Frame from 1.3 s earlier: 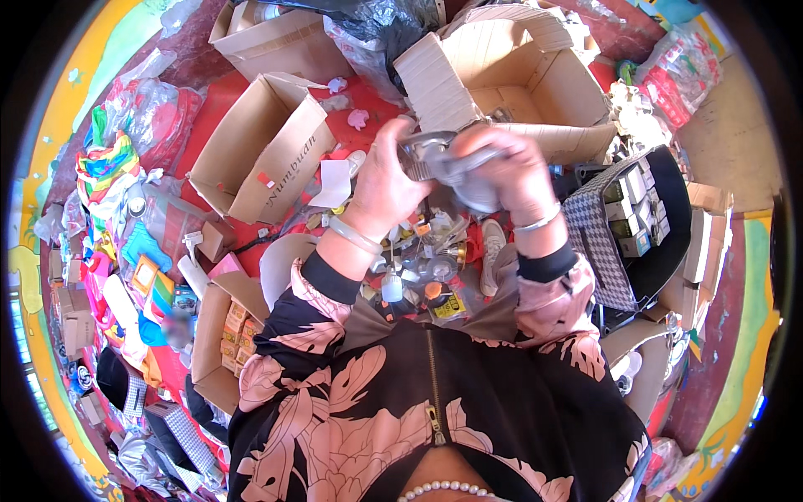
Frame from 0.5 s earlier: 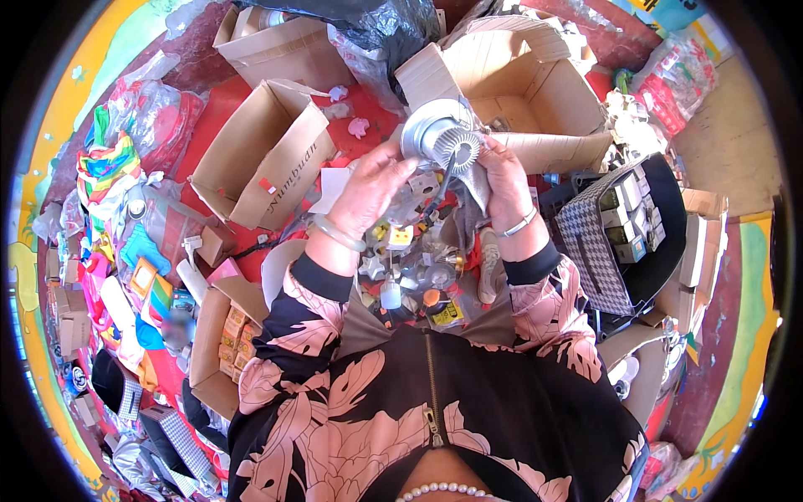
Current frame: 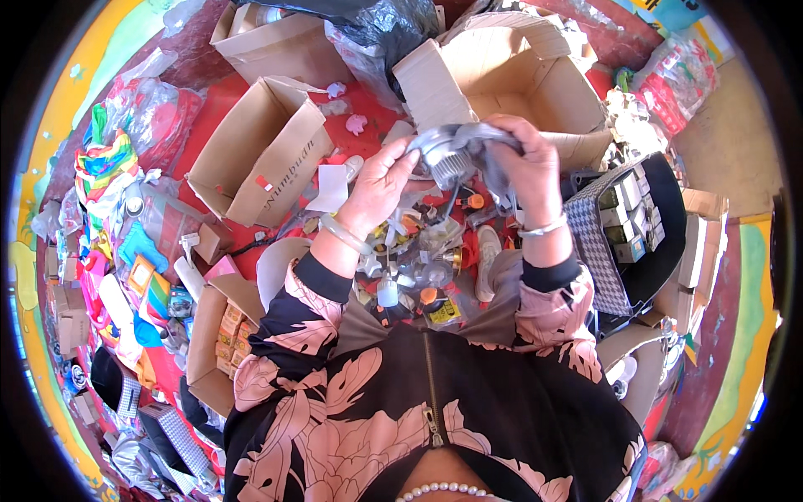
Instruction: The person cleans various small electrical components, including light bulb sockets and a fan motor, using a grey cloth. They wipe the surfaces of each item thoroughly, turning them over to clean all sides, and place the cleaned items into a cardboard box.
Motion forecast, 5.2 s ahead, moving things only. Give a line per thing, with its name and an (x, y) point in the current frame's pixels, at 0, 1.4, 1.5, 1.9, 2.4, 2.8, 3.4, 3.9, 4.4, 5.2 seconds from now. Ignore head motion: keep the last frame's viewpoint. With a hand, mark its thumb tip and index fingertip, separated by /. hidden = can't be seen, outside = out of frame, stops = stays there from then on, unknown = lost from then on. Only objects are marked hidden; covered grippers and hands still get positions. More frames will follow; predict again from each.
grey cloth: (489, 153) (442, 138) (459, 136) (514, 132) (455, 192) (349, 272) (448, 170) (381, 184) (419, 150) (402, 117)
silver downlight with finned heat sink: (444, 156) (413, 133) (405, 133) (360, 103) (203, 165) (205, 137) (309, 94) (327, 86) (332, 86) (367, 91)
left hand: (413, 156)/(426, 142) (388, 141)/(405, 129) (384, 143)/(400, 131) (327, 125)/(338, 106) (193, 176)/(198, 168) (200, 151)/(205, 133) (303, 116)/(315, 96) (330, 113)/(340, 93) (321, 108)/(341, 92) (341, 107)/(359, 89)
right hand: (495, 140)/(491, 123) (452, 147)/(446, 131) (439, 157)/(431, 141) (524, 118)/(524, 106) (483, 170)/(460, 141) (339, 379)/(298, 415) (471, 108)/(458, 87) (385, 173)/(388, 134) (455, 117)/(439, 111) (435, 127)/(423, 85)

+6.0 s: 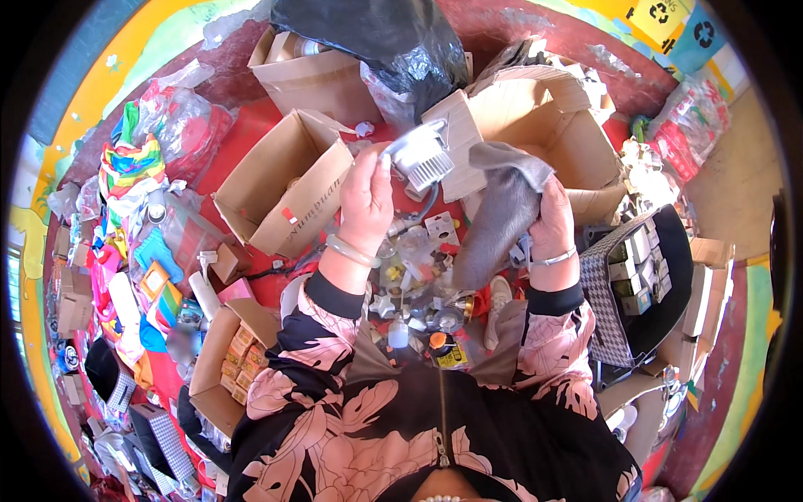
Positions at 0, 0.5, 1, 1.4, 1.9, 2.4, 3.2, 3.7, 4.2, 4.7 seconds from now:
grey cloth: (502, 203) (481, 231) (487, 215) (524, 172) (477, 189) (490, 264) (478, 276) (468, 277) (467, 277) (460, 277)
silver downlight with finned heat sink: (420, 156) (454, 173) (450, 181) (441, 179) (445, 205) (399, 159) (176, 148) (202, 163) (264, 201) (284, 193)
left hand: (388, 160)/(395, 149) (444, 214)/(463, 196) (454, 236)/(445, 155) (444, 235)/(436, 155) (450, 250)/(459, 184) (389, 184)/(385, 145) (164, 144)/(162, 140) (216, 162)/(205, 156) (268, 203)/(254, 208) (300, 232)/(300, 240)
right hand: (533, 172)/(519, 156) (485, 192)/(484, 172) (488, 193)/(494, 173) (534, 175)/(532, 145) (482, 207)/(468, 175) (504, 239)/(480, 232) (503, 269)/(477, 262) (497, 274)/(468, 269) (496, 277)/(468, 269) (487, 276)/(460, 272)

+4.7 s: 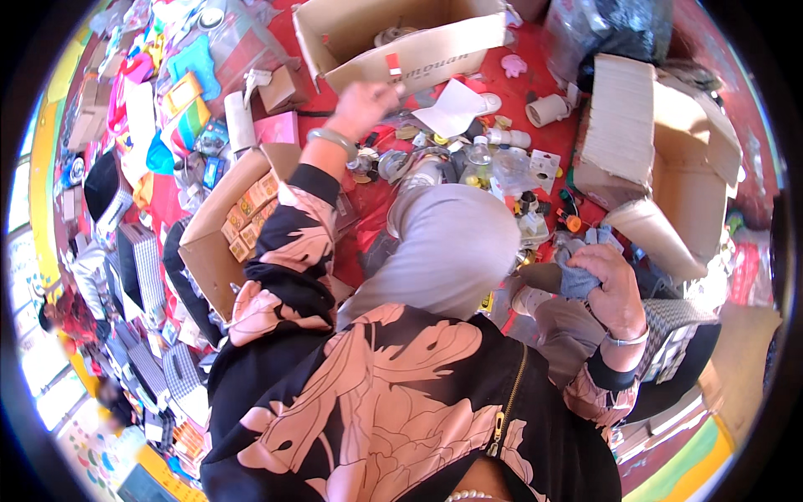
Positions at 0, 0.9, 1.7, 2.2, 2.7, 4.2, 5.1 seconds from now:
grey cloth: (573, 267) (563, 256) (668, 257) (654, 264) (648, 274) (616, 260) (667, 325)
round white-backed downlight with grey cable: (394, 164) (406, 121) (699, 251) (694, 236) (681, 231) (698, 234) (666, 284)
left hand: (398, 91)/(392, 100) (389, 124)/(389, 123) (671, 188)/(682, 171) (666, 218)/(679, 168) (659, 219)/(669, 170) (667, 223)/(672, 168) (631, 294)/(667, 247)
right hand: (598, 288)/(579, 265) (590, 269)/(569, 245) (676, 258)/(691, 220) (669, 265)/(679, 228) (683, 272)/(666, 222) (658, 250)/(665, 219) (677, 325)/(685, 281)

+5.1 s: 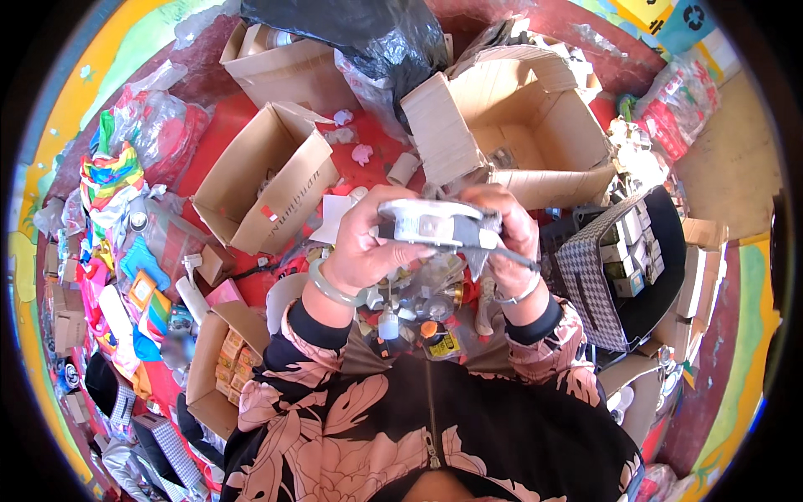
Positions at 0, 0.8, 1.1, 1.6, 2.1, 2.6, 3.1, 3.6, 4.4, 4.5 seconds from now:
grey cloth: (477, 245) (467, 235) (465, 237) (436, 208) (496, 162) (500, 215) (460, 207) (448, 235) (469, 228) (463, 238)
round white-backed downlight with grey cable: (434, 225) (438, 202) (432, 199) (422, 217) (400, 179) (370, 163) (426, 203) (427, 234) (434, 222) (434, 219)
left hand: (426, 252)/(418, 205) (427, 229)/(425, 182) (421, 224)/(419, 189) (437, 236)/(432, 203) (397, 199)/(392, 175) (353, 178)/(355, 148) (429, 222)/(428, 192) (436, 254)/(434, 223) (443, 249)/(438, 220) (442, 245)/(438, 217)
right hand: (478, 237)/(469, 207) (478, 216)/(468, 208) (474, 220)/(465, 210) (459, 212)/(454, 193) (514, 184)/(504, 165) (498, 188)/(492, 178) (469, 202)/(471, 187) (459, 225)/(454, 210) (470, 220)/(471, 194) (470, 216)/(470, 190)

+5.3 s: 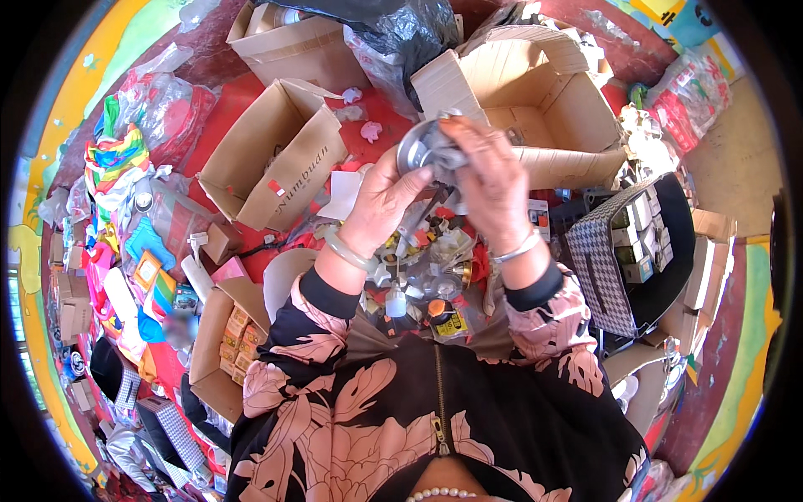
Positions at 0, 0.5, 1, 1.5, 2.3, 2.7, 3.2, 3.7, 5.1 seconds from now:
grey cloth: (448, 157) (474, 180) (424, 152) (482, 166) (451, 155) (512, 149) (445, 199) (498, 133) (512, 124)
round white-backed downlight with grey cable: (423, 151) (380, 119) (411, 129) (417, 136) (386, 124) (413, 138) (427, 152) (385, 131) (454, 171)
left hand: (416, 164)/(423, 143) (350, 126)/(376, 104) (393, 145)/(422, 129) (379, 140)/(411, 122) (351, 131)/(376, 108) (365, 135)/(400, 119) (383, 141)/(414, 134) (348, 131)/(379, 118) (417, 164)/(442, 163)
right hand: (471, 156)/(458, 122) (499, 142)/(492, 121) (434, 164)/(429, 125) (517, 128)/(518, 110) (489, 131)/(481, 117) (545, 114)/(512, 95) (484, 147)/(462, 138) (565, 113)/(529, 94) (495, 139)/(486, 137)

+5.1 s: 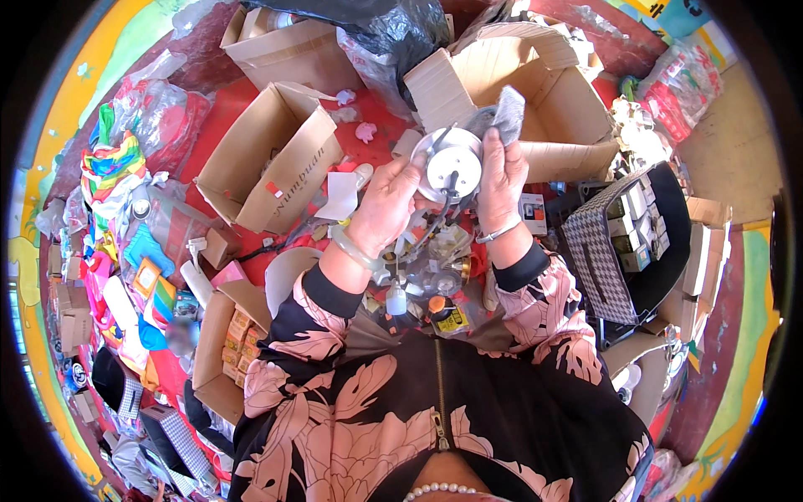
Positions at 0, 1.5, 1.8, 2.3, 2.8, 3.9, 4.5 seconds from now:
grey cloth: (504, 118) (485, 151) (479, 153) (436, 187) (442, 159) (426, 209) (420, 179)
round white-backed downlight with grey cable: (449, 166) (440, 151) (442, 150) (401, 149) (416, 147) (404, 149) (393, 145)
left hand: (413, 160)/(438, 158) (399, 153)/(428, 144) (401, 146)/(424, 144) (345, 137)/(406, 122) (384, 157)/(424, 122) (347, 133)/(405, 117) (340, 132)/(392, 115)
right hand: (488, 133)/(480, 131) (478, 154)/(471, 126) (478, 151)/(476, 128) (454, 191)/(445, 167) (455, 149)/(463, 126) (448, 194)/(442, 193) (433, 203)/(421, 204)

